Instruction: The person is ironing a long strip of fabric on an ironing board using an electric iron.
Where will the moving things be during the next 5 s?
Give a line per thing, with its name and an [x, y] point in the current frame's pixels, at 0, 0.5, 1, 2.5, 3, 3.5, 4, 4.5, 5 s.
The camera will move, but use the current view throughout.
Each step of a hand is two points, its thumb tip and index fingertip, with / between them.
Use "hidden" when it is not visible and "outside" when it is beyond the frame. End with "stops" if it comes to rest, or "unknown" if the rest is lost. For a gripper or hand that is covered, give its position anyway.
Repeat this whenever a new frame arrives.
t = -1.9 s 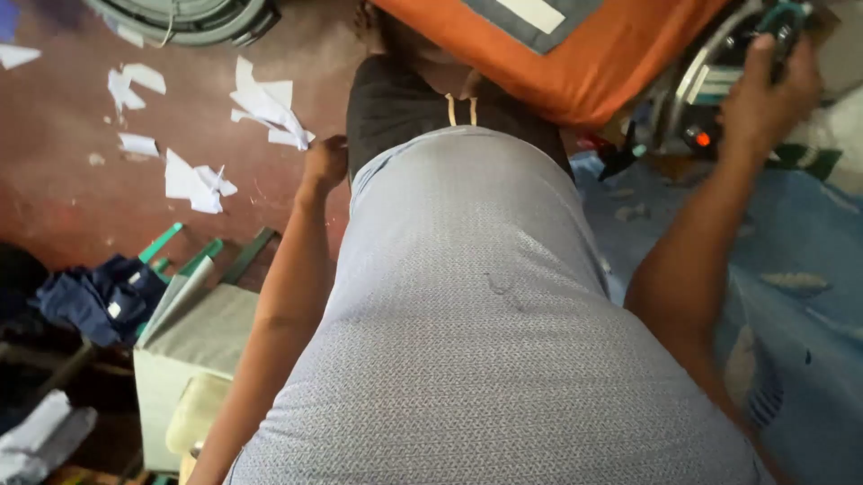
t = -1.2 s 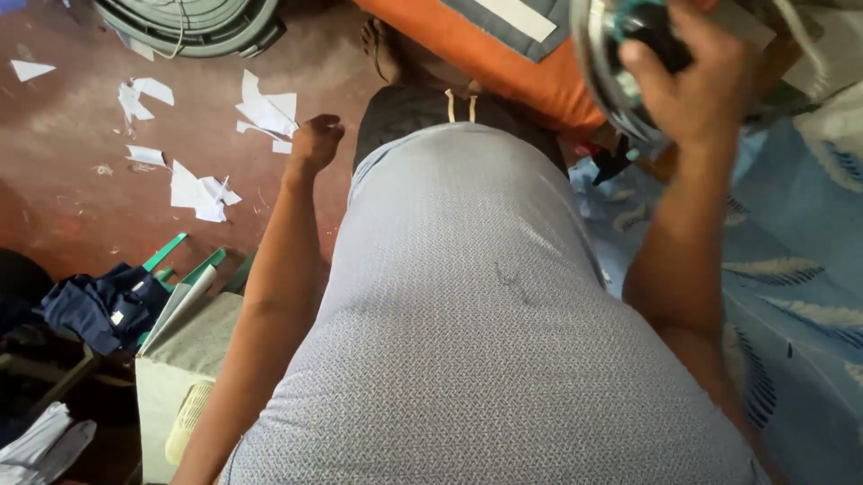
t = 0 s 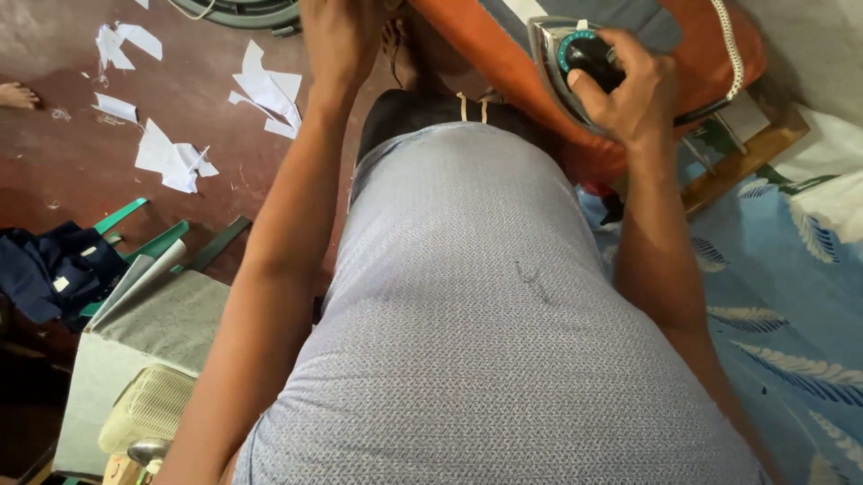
electric iron with black handle and teal dial: [588, 75] [577, 68] [567, 61] [561, 48] [571, 65] [572, 62] [576, 63] stops
right hand: [576, 72]/[593, 36] [555, 68]/[597, 67] [543, 66]/[583, 69] [536, 46]/[575, 14] [549, 67]/[588, 52] [551, 65]/[577, 9] [551, 66]/[579, 17] [559, 67]/[591, 15] [560, 57]/outside

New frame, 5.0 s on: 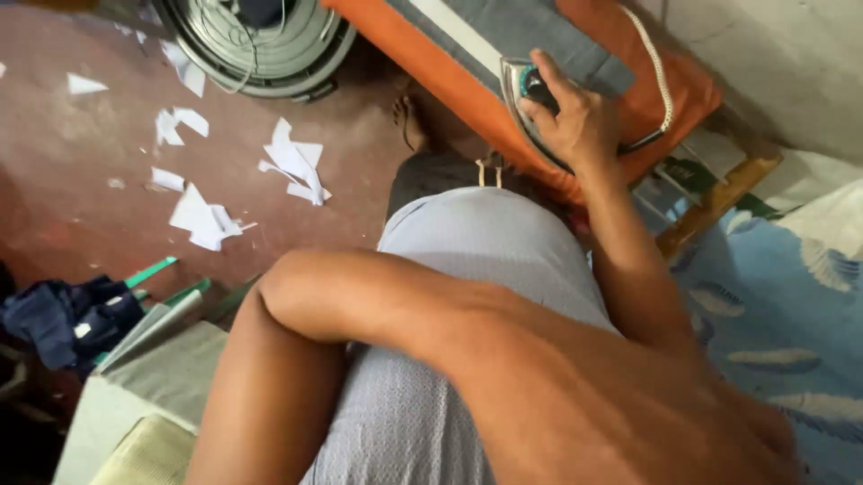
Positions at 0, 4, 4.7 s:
electric iron with black handle and teal dial: [542, 105] hidden [523, 107]
left hand: [676, 439]/[699, 415] [370, 11]/outside [418, 34]/outside

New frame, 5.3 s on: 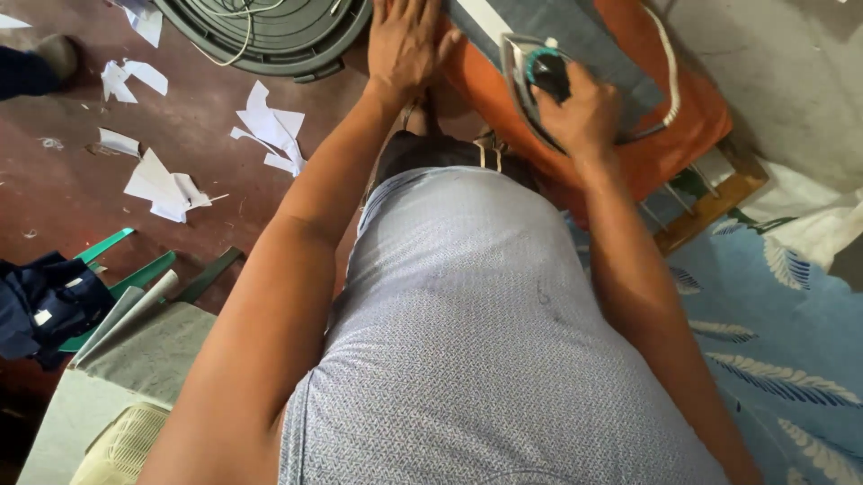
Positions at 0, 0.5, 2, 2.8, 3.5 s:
electric iron with black handle and teal dial: [545, 89] [489, 18] outside stops
left hand: [461, 29]/outside [431, 0]/outside outside [396, 85]/[369, 41] [370, 76]/[340, 37]
right hand: [537, 86]/[564, 80] [481, 19]/outside outside outside outside

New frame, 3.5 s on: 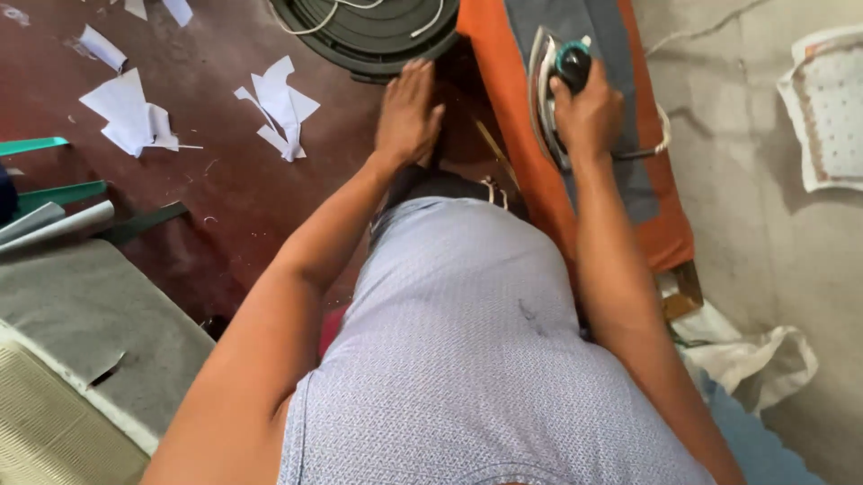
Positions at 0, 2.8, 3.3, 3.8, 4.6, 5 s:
electric iron with black handle and teal dial: [561, 92] [601, 217] [600, 219] [593, 195] [570, 115] [576, 106]
left hand: [439, 107]/[429, 66] [539, 115]/[523, 84] unknown
right hand: [553, 82]/[585, 67] [595, 213]/[617, 222] [593, 217]/[619, 219] [589, 190]/[613, 196] [561, 94]/[586, 87] [569, 88]/[596, 81]

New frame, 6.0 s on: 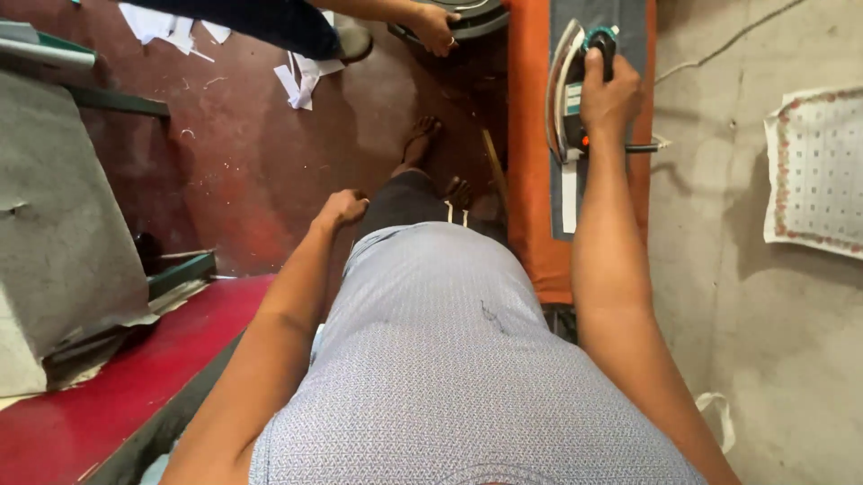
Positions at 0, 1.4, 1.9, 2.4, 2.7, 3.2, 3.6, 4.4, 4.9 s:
electric iron with black handle and teal dial: [580, 92] [578, 82] [579, 83] [582, 127] [581, 101] [579, 99] [578, 117] [582, 122] [578, 125]
left hand: [366, 201]/[365, 207] [364, 206]/[361, 210] [376, 195]/[378, 195] [381, 186]/[383, 182] [384, 182]/[383, 180] [394, 175]/[396, 176] stops
right hand: [595, 50]/[600, 76] [594, 30]/[605, 41] [591, 32]/[602, 47] [589, 91]/[598, 114] [591, 59]/[602, 85] [590, 57]/[599, 89] [590, 82]/[597, 105] [593, 88]/[600, 110] [589, 89]/[598, 116]

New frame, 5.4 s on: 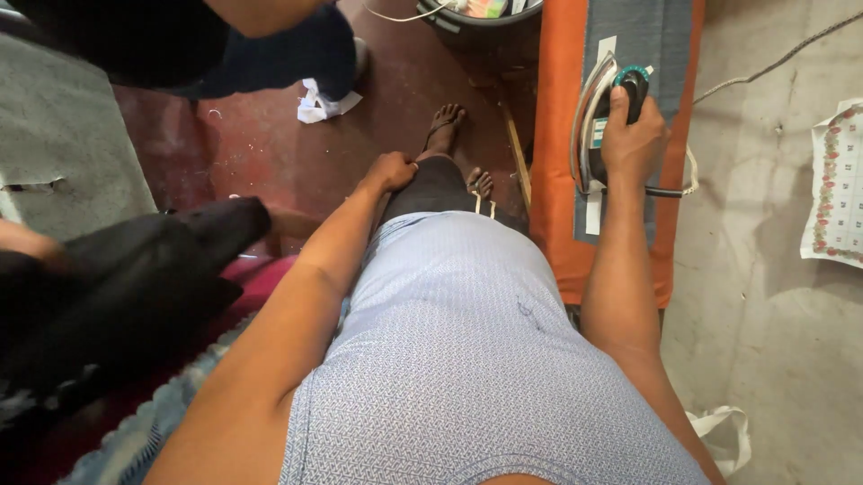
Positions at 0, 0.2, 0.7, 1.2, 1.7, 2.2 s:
electric iron with black handle and teal dial: [605, 124] [605, 123] [610, 92] [605, 100] [606, 92] [600, 94]
left hand: [415, 165]/[413, 169] [417, 165]/[415, 167] [420, 169]/[420, 171] [417, 172]/[415, 176] [437, 162]/[436, 164] [488, 148]/[493, 139]
right hand: [621, 88]/[629, 122] [619, 88]/[626, 114] [621, 47]/[630, 63] [613, 50]/[627, 73] [614, 52]/[625, 71] [614, 46]/[627, 65]

